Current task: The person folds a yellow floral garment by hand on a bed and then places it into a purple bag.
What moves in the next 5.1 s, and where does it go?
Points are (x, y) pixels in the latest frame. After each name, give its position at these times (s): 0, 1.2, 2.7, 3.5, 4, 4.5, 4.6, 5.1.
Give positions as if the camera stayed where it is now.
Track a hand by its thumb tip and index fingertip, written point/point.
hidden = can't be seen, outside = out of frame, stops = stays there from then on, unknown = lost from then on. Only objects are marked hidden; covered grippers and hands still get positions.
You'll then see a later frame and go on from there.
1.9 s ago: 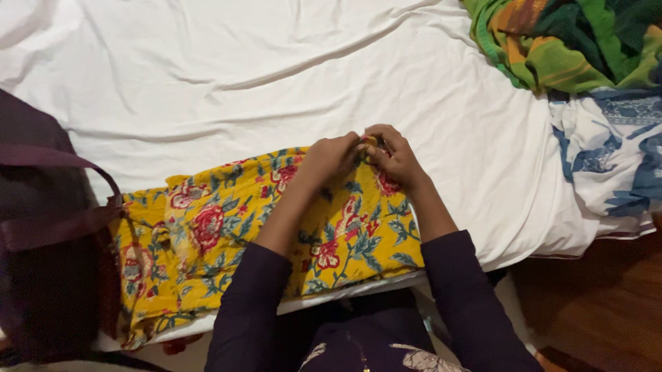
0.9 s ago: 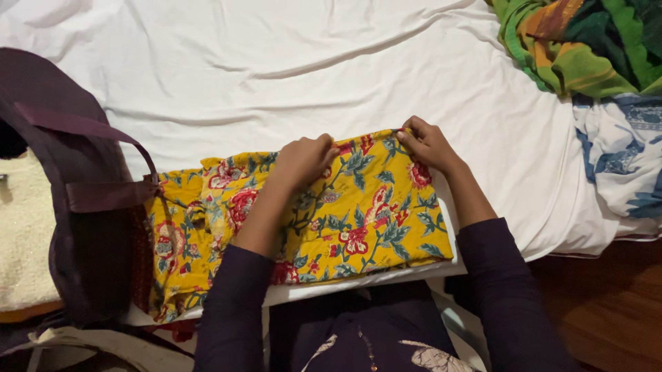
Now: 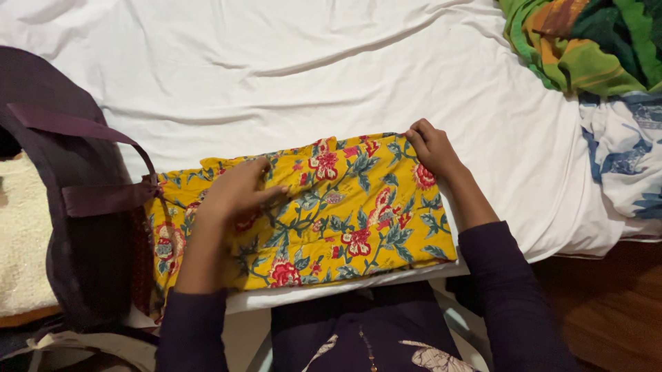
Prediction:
yellow floral garment: (303, 219) (301, 215) (293, 216) (296, 216) (309, 208) (417, 186) (415, 186) (430, 184)
left hand: (285, 189)/(265, 172) (247, 157)/(236, 164) (236, 218)/(194, 215) (249, 206)/(199, 206) (263, 190)/(243, 198) (383, 181)/(352, 162) (375, 189)/(341, 169) (407, 194)/(396, 175)
right hand: (408, 132)/(410, 135) (391, 129)/(396, 131) (343, 235)/(344, 198) (418, 189)/(427, 180) (436, 168)/(432, 153) (561, 157)/(586, 130) (549, 159)/(582, 129) (393, 209)/(406, 167)

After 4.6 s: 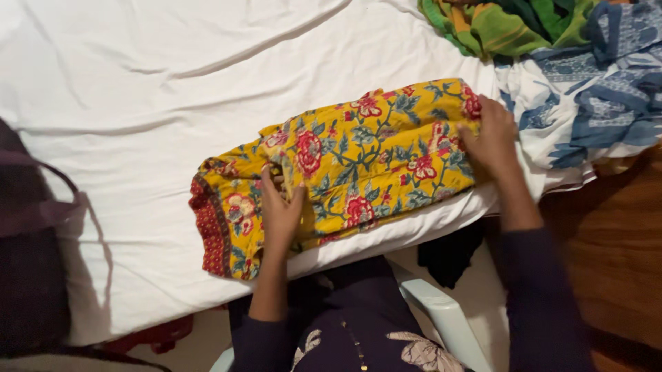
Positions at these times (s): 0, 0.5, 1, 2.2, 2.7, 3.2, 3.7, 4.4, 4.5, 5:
yellow floral garment: (341, 174) (354, 166) (354, 170) (353, 174) (352, 175) (352, 174) (345, 172) (327, 179) stops
left hand: (303, 184)/(266, 168) (331, 183)/(320, 166) (316, 187)/(284, 163) (316, 162)/(309, 146) (369, 190)/(358, 166) (321, 169)/(330, 162) (276, 169)/(275, 154) (188, 229)/(206, 207) (226, 242)/(199, 213) (227, 243)/(171, 236)
right hand: (460, 128)/(482, 95) (323, 200)/(326, 156) (375, 161)/(359, 155) (406, 170)/(395, 155) (412, 182)/(402, 162) (322, 223)/(335, 174) (333, 231)/(347, 197) (345, 230)/(341, 216) (344, 229)/(340, 217) (394, 206)/(386, 188)

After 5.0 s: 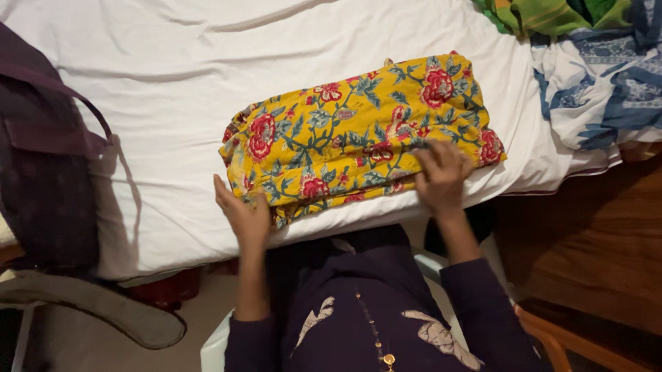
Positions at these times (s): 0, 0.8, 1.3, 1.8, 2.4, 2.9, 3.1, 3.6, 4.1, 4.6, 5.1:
yellow floral garment: (358, 138) (357, 135) (367, 128) (367, 128) (366, 138) (364, 141) (364, 141) (373, 144) (329, 35) (330, 121) (337, 127)
left hand: (259, 188)/(211, 172) (279, 210)/(281, 200) (364, 144)/(357, 119) (302, 142)/(284, 116) (256, 112)/(250, 117) (245, 111)/(242, 111) (263, 115)/(241, 106) (285, 146)/(284, 131) (180, 79)/(192, 67) (233, 213)/(235, 192) (339, 201)/(348, 186)
right hand: (421, 171)/(416, 153) (510, 160)/(501, 147) (389, 124)/(397, 96) (475, 91)/(491, 73) (463, 56)/(464, 50) (464, 62)/(468, 51) (459, 61)/(467, 47) (459, 96)/(456, 80) (526, 9)/(533, 15) (491, 163)/(485, 158) (406, 198)/(408, 180)

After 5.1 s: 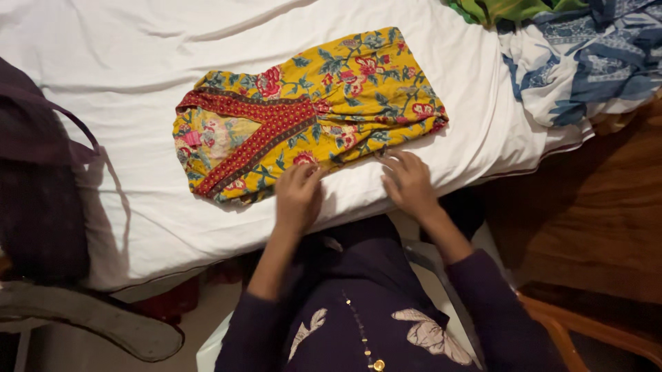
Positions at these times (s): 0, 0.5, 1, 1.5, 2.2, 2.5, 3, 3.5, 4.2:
yellow floral garment: (308, 114) (310, 116) (303, 114) (305, 114) (306, 113) (300, 119) (300, 115) (300, 118) (297, 121)
left hand: (319, 186)/(324, 169) (352, 150)/(352, 143) (355, 153)/(359, 143) (348, 165)/(351, 145) (435, 112)/(429, 105) (435, 102)/(431, 101) (422, 72)/(419, 65) (422, 58)/(417, 57) (409, 88)/(406, 81)
right hand: (384, 178)/(384, 160) (364, 186)/(368, 160) (359, 142)/(357, 129) (403, 134)/(400, 115) (427, 138)/(436, 133) (433, 139)/(439, 126) (434, 140)/(435, 134) (440, 141)/(439, 136) (445, 146)/(442, 141)

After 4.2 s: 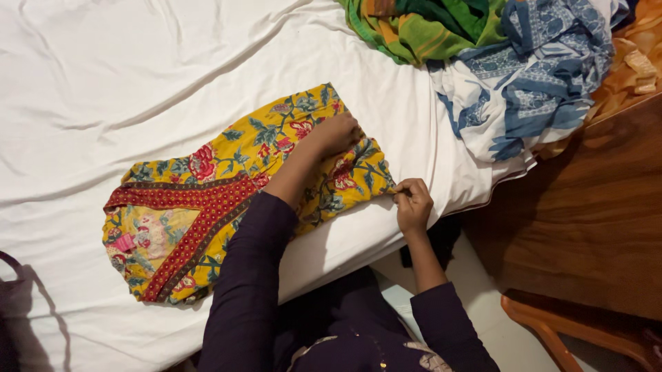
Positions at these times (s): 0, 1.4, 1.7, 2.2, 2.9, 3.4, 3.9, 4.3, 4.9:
yellow floral garment: (248, 192) (255, 193) (257, 194) (253, 196) (255, 193) (263, 186) (265, 186) (261, 196) (261, 199)
left hand: (359, 139)/(356, 133) (355, 115)/(348, 111) (346, 103)/(346, 97) (331, 90)/(322, 89) (329, 90)/(323, 79) (221, 279)/(210, 270) (204, 312)/(191, 316) (205, 300)/(190, 303) (164, 322)/(159, 331)
right hand: (402, 194)/(398, 190) (408, 196)/(406, 188) (408, 197)/(407, 190) (409, 197)/(405, 191) (409, 198)/(406, 191) (412, 194)/(408, 188) (409, 190)/(399, 178) (417, 190)/(402, 179) (423, 187)/(410, 175)

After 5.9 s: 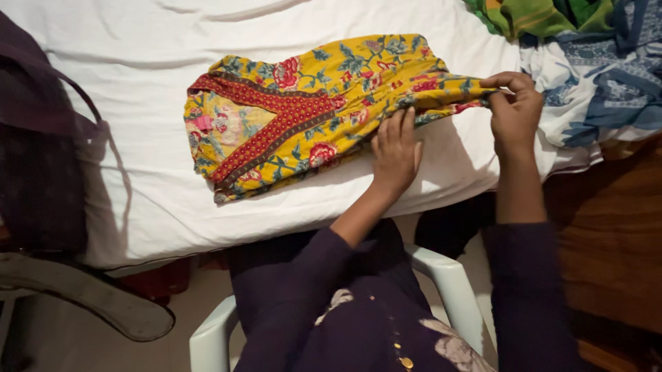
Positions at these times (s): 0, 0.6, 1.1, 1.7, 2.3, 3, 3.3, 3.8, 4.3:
yellow floral garment: (327, 112) (328, 112) (328, 112) (329, 121) (330, 127) (329, 128) (329, 127) (329, 131) (329, 133)
left hand: (420, 143)/(409, 110) (404, 138)/(407, 128) (332, 153)/(335, 146) (315, 183)/(319, 169) (322, 212)/(327, 199) (264, 200)/(263, 187) (256, 202)/(257, 192) (248, 214)/(241, 202) (226, 227)/(228, 215)
right hand: (491, 90)/(485, 85) (490, 81)/(485, 76) (501, 92)/(492, 85) (489, 155)/(479, 147) (483, 164)/(474, 157) (474, 170)/(466, 166) stops

